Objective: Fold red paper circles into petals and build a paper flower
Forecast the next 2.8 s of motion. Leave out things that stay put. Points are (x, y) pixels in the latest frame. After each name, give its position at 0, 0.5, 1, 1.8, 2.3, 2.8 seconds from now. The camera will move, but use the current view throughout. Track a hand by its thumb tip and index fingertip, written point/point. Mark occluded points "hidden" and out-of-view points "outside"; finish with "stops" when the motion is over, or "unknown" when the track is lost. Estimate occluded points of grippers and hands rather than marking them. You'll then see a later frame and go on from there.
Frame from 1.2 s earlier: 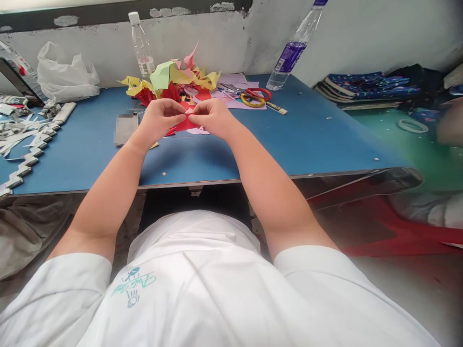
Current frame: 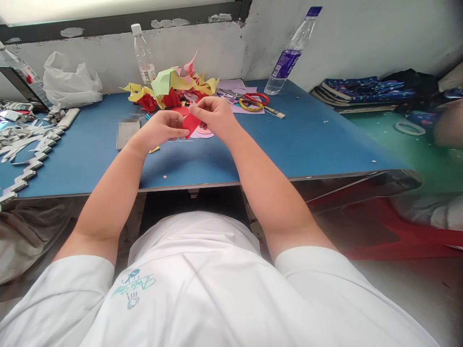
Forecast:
folded red paper circle: (189, 120) (179, 107) (178, 103) (180, 104) stops
left hand: (192, 134)/(186, 129) (186, 120)/(180, 115) (186, 120)/(177, 113) (189, 121)/(177, 110) (193, 123)/(181, 114) (194, 125)/(180, 113)
right hand: (175, 108)/(198, 113) (171, 107)/(192, 123) (174, 123)/(188, 124) (174, 126)/(188, 128) (175, 129)/(189, 131) (179, 125)/(189, 127)

